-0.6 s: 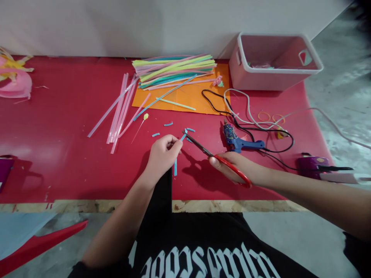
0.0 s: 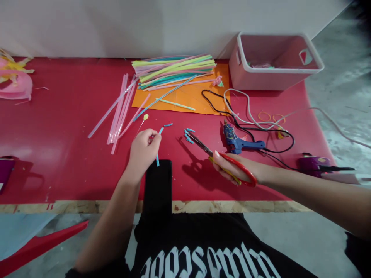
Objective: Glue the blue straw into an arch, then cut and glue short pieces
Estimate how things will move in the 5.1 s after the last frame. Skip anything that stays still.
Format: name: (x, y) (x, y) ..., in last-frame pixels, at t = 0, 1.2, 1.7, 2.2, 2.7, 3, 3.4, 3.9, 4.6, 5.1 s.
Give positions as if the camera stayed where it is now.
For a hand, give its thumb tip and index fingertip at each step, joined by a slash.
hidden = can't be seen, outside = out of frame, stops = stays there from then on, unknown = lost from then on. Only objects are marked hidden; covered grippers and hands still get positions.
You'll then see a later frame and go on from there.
blue straw: (158, 147) (176, 151) (176, 151) (177, 150) (159, 145) (174, 149) (177, 151) (183, 144) (179, 146) (179, 146)
left hand: (160, 136)/(160, 138) (180, 140)/(180, 145) (182, 141)/(181, 148) (183, 141)/(182, 147) (161, 133)/(162, 134) (176, 135)/(177, 138) (181, 139)/(182, 145) (185, 142)/(184, 148) (181, 143)/(183, 148) (181, 142)/(182, 147)
right hand: (210, 152)/(220, 174) (205, 166)/(223, 172) (205, 168)/(224, 175) (206, 163)/(226, 172) (213, 152)/(219, 175) (209, 152)/(216, 174) (205, 170)/(220, 178) (206, 161)/(223, 170) (207, 166)/(226, 174) (206, 165)/(225, 174)

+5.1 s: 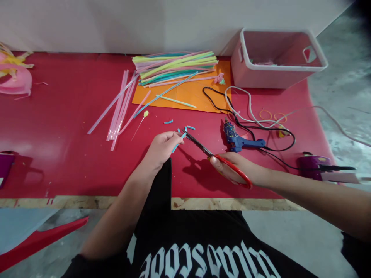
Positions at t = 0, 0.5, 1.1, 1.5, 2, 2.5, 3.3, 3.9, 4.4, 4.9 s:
red and yellow scissors: (213, 155) (213, 159) (213, 155) (212, 160) (211, 158) (220, 156) (236, 150) (279, 125) (246, 113) (232, 111)
blue straw: (179, 143) (179, 143) (182, 136) (184, 138) (183, 137) (177, 131) hidden hidden hidden hidden
blue straw: (164, 93) (164, 93) (164, 93) (164, 93) (164, 93) (164, 93) (170, 85) (211, 124) (181, 151) (158, 167)
left hand: (182, 139)/(182, 144) (183, 139)/(183, 145) (182, 139)/(180, 144) (185, 139)/(181, 143) (183, 139)/(180, 142) (176, 134)/(175, 135) (171, 90)/(167, 84) (180, 142)/(176, 150) (176, 164)/(179, 157) (186, 150)/(183, 153)

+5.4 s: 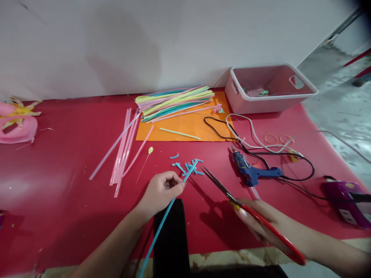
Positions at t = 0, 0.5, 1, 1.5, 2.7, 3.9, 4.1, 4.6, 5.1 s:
red and yellow scissors: (235, 202) (229, 202) (231, 203) (232, 202) hidden (225, 201) (224, 201) (228, 197) (225, 199)
blue straw: (164, 217) (162, 222) (160, 223) (161, 226) (160, 228) (158, 224) (158, 225) (161, 223) (162, 220)
left hand: (185, 185)/(179, 189) (184, 189)/(183, 191) (185, 187)/(183, 191) (184, 188)/(183, 192) (186, 187)/(185, 190) (187, 186)/(186, 190) (186, 186)/(186, 190) (186, 184)/(186, 188) (188, 184)/(187, 186)
right hand: (233, 212)/(243, 226) (222, 213)/(243, 222) stops

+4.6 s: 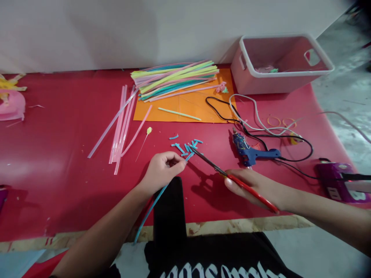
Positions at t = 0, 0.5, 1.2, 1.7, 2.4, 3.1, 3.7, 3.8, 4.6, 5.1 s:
red and yellow scissors: (225, 174) (222, 176) (220, 176) (222, 176) (223, 177) (221, 177) (223, 177) (226, 176) (227, 177) (222, 181)
blue straw: (160, 195) (161, 193) (161, 190) (161, 189) (168, 185) (162, 187) (164, 187) (164, 186) (169, 179) (168, 182)

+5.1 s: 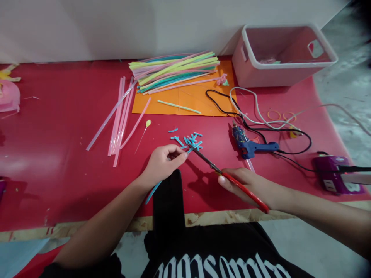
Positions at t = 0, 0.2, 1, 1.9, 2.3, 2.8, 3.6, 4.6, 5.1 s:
blue straw: (167, 174) (167, 174) (168, 172) (171, 170) (171, 170) (171, 170) (177, 163) stops
right hand: (214, 179)/(232, 190) (214, 179)/(233, 189) (216, 181)/(233, 190) (216, 177)/(235, 188) stops

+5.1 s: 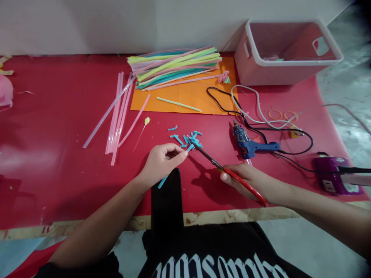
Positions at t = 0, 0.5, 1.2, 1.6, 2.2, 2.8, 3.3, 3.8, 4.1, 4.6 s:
blue straw: (175, 164) (175, 165) (180, 158) (178, 160) (178, 161) (184, 154) (185, 153) stops

